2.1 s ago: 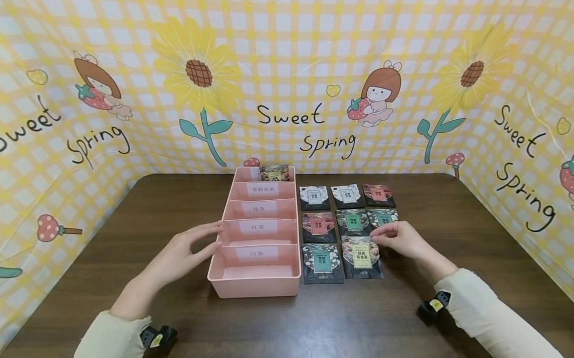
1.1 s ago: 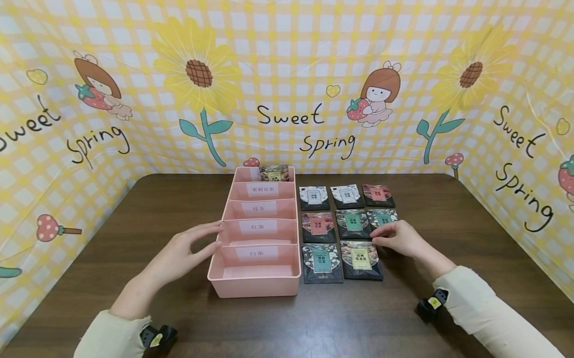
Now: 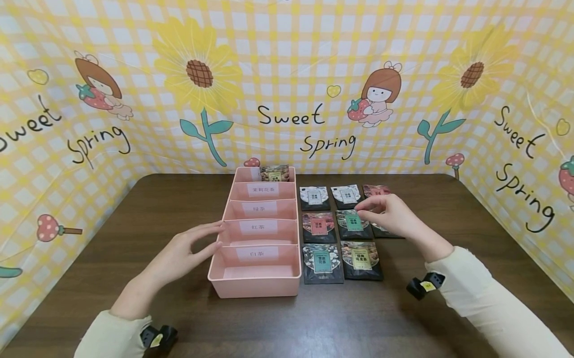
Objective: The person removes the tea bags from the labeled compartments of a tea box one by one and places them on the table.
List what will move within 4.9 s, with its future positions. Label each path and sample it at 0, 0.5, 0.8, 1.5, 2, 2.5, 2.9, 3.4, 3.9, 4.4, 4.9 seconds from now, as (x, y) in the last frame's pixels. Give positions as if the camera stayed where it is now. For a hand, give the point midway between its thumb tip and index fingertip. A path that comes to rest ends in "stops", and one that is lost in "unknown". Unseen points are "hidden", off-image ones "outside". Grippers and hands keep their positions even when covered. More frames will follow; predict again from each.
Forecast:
right hand: (347, 212) (334, 203) (325, 200) (304, 181) (297, 174) (291, 170) (285, 169) (282, 168) (278, 167) stops

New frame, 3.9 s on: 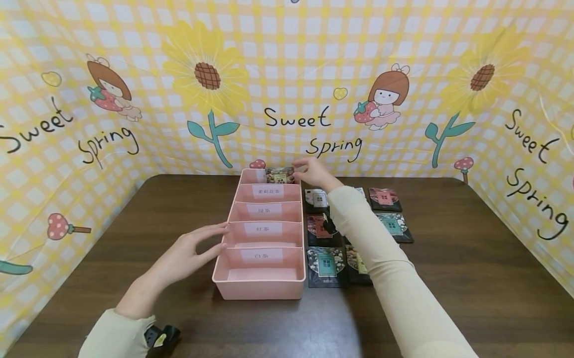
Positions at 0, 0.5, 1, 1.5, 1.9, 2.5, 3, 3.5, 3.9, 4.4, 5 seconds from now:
yellow-label oolong tea bag: (281, 177) (279, 178) (281, 178) (282, 170) (287, 168) (293, 164) (303, 168) (312, 173) (319, 181) (339, 195) (360, 208)
right hand: (283, 169) (282, 171) (282, 173) (286, 162) (290, 159) (300, 153) (310, 156) (319, 161) (328, 168) (347, 181) (371, 194)

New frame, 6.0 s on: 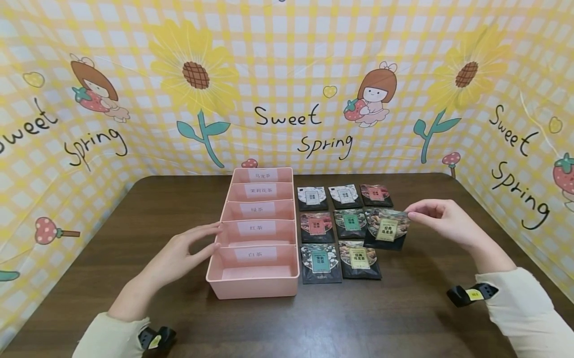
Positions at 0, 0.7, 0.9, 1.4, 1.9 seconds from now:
yellow-label oolong tea bag: (387, 229) (397, 243) (399, 246) (400, 254) (400, 259)
right hand: (395, 214) (403, 226) (403, 228) (399, 235) (394, 241)

